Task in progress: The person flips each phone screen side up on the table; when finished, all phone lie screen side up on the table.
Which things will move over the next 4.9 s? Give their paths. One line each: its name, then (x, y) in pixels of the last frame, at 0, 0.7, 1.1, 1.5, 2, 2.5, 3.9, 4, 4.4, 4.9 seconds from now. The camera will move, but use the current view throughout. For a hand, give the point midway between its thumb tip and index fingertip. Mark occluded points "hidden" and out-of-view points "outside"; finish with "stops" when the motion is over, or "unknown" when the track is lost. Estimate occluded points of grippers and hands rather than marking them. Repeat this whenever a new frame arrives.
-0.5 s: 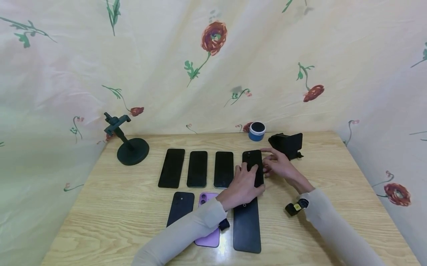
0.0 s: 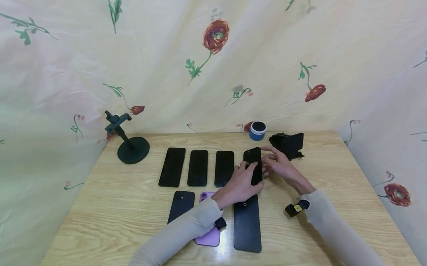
left hand: (267, 172) (264, 168) (262, 167) (257, 167) (254, 169) (253, 172) (242, 170) (237, 171) (215, 183) (197, 196)
right hand: (269, 153) (264, 157) (262, 159) (263, 161) (265, 162) (267, 163) (257, 166) (253, 167) (239, 173) (215, 182)

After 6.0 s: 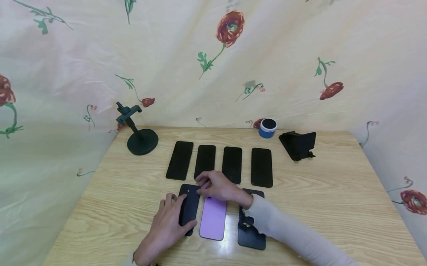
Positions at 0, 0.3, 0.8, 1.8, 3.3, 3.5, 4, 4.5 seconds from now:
dark navy phone: (187, 210) (187, 210) (187, 211) (188, 210) (184, 205) (184, 204) (182, 206) (179, 206)
left hand: (199, 209) (200, 212) (200, 215) (197, 213) (192, 208) (190, 207) (186, 204) (180, 203)
right hand: (204, 186) (203, 187) (202, 188) (199, 188) (195, 190) stops

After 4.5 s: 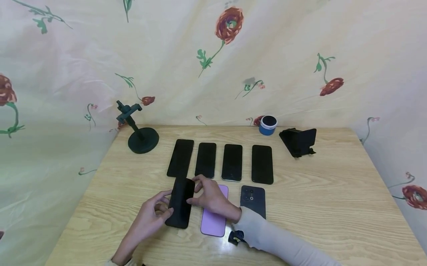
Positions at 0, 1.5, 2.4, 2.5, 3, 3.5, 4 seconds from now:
left hand: (181, 201) (182, 203) (189, 198) (193, 197) (216, 208) (226, 219) (231, 223)
right hand: (196, 190) (199, 189) (222, 185) (224, 185) (233, 185) (236, 188) (235, 190)

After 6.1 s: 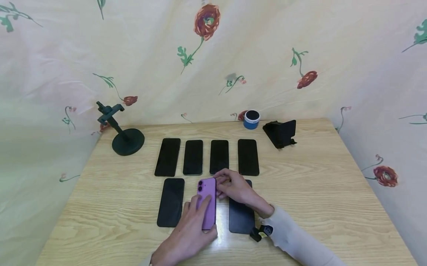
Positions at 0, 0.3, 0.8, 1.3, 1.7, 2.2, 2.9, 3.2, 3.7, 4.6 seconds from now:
left hand: (219, 211) (218, 209) (216, 207) (213, 205) (208, 200) (204, 199) stops
right hand: (223, 182) (221, 181) (219, 182) (217, 186) (216, 188) (216, 190) (217, 190) (218, 190) stops

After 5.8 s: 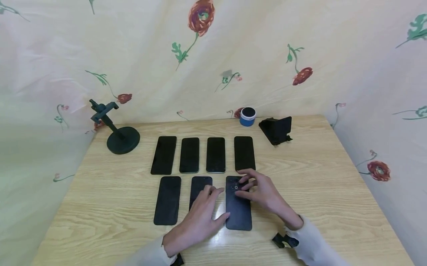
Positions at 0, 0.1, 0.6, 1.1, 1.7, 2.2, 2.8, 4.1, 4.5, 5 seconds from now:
left hand: (234, 201) (237, 203) (248, 210) (256, 220) (256, 219) (256, 216) (257, 215) (253, 209) (246, 205) (241, 201)
right hand: (245, 183) (248, 182) (256, 180) (256, 181) (255, 181) (255, 181) (256, 179) (251, 184) (249, 186) (247, 188)

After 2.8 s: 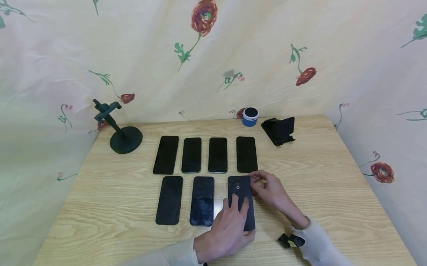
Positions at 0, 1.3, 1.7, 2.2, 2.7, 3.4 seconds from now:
left hand: (259, 216) (255, 209) (248, 205) (242, 201) (237, 200) (233, 199)
right hand: (258, 180) (252, 185) (250, 186) (249, 189) stops

